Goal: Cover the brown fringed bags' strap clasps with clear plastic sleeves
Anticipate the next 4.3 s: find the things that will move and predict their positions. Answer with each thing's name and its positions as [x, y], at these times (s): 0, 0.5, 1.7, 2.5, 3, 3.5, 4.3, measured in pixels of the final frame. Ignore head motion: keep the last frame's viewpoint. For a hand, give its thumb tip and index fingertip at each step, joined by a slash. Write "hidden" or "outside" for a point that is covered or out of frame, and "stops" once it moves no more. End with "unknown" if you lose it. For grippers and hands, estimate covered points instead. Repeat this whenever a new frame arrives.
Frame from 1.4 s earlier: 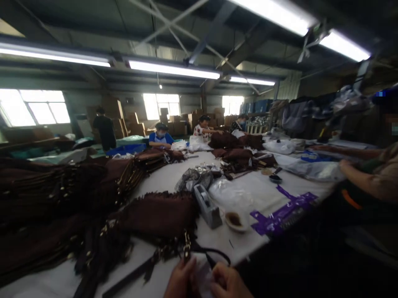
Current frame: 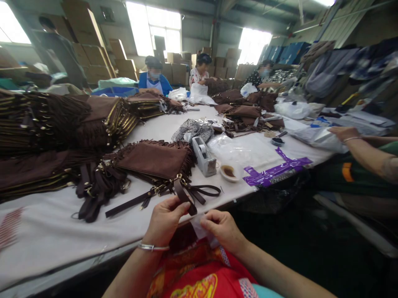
brown wrist strap with clasp: [183, 197] [187, 199] [188, 200] [192, 213] [188, 212] [190, 220] [186, 225]
clear plastic sleeve: [201, 227] [203, 229] [196, 223] [202, 232] [197, 224] [193, 223] [185, 224]
left hand: [192, 205]/[191, 200] [194, 205]/[194, 200] [182, 198]/[184, 198] [180, 182]/[181, 183] [173, 189]/[175, 191] [176, 198]/[177, 201] [179, 202]/[182, 207]
right hand: [201, 222]/[202, 227] [203, 220]/[202, 225] [196, 211]/[195, 216] [189, 200]/[192, 210] [172, 178]/[173, 184] [172, 187]/[168, 184] [165, 179]/[170, 181]

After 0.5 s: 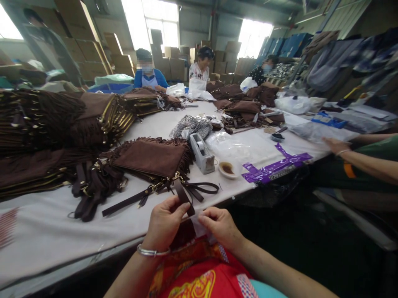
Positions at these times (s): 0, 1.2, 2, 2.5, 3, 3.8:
brown wrist strap with clasp: [183, 197] [185, 199] [189, 212] [185, 210] [187, 218] [182, 224]
clear plastic sleeve: [200, 227] [193, 222] [199, 230] [194, 223] [190, 221] [182, 222]
left hand: [190, 204]/[190, 198] [178, 196]/[180, 196] [177, 180]/[178, 181] [169, 187]/[172, 189] [172, 196]/[174, 199] [176, 200]/[179, 205]
right hand: [200, 218]/[199, 223] [193, 209]/[192, 214] [185, 199]/[189, 209] [168, 176]/[169, 182] [168, 185]/[164, 182] [162, 177]/[166, 179]

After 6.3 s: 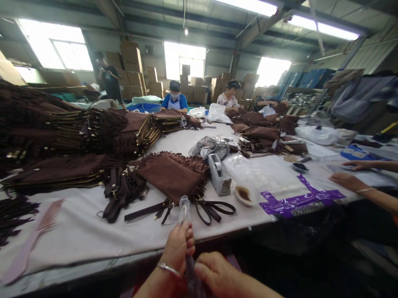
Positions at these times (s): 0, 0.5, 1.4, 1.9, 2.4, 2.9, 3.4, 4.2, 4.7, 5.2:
brown fringed bag: [172, 176] [167, 179] hidden hidden hidden [167, 178] [163, 182] stops
brown wrist strap with clasp: [189, 258] [181, 263] hidden hidden hidden [180, 227] [176, 232] [178, 234] [179, 236] [176, 240]
clear plastic sleeve: [186, 232] [181, 236] hidden hidden hidden [180, 216] [177, 221] [178, 223] stops
piece of clear tape: hidden hidden hidden hidden [223, 182] [191, 220] [175, 228] [179, 232] stops
right hand: [195, 258]/[198, 273] [176, 205]/[178, 213] [198, 192]/[201, 196] unknown

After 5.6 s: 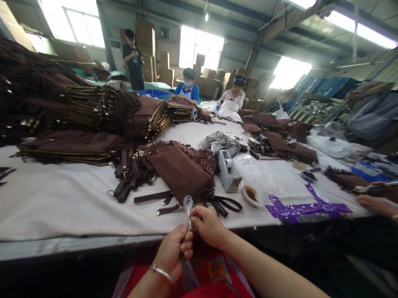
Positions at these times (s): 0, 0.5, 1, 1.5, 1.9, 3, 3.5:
brown wrist strap with clasp: [187, 252] [190, 259] [202, 251] [206, 252] [206, 255] [187, 229] [191, 226]
clear plastic sleeve: [188, 220] [187, 221] [195, 225] [194, 222] [193, 223] [183, 213] [187, 212]
left hand: [190, 222]/[191, 227] [191, 220]/[192, 229] [196, 232]/[195, 243] [190, 220]/[192, 219] [188, 220]/[187, 227] [184, 225]/[186, 232] [189, 232]/[195, 231]
right hand: [194, 219]/[191, 222] [194, 217]/[193, 220] [195, 219]/[199, 224] [194, 223]/[195, 223] [194, 221]/[193, 229] [189, 232]/[189, 238] [193, 233]/[192, 237]

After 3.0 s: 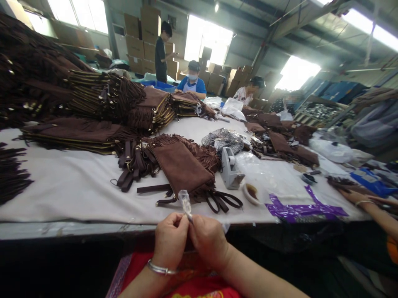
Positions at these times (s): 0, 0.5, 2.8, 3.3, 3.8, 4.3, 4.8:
brown fringed bag: [183, 167] [186, 167] hidden hidden hidden [195, 167] [189, 169]
brown wrist strap with clasp: [190, 220] [194, 218] hidden hidden hidden [210, 214] [213, 237]
clear plastic sleeve: [186, 205] [191, 204] hidden hidden hidden [207, 200] [201, 202]
clear plastic sleeve: hidden hidden hidden hidden [271, 177] [224, 228] [201, 221]
left hand: [187, 217]/[189, 223] [193, 223]/[197, 223] unknown

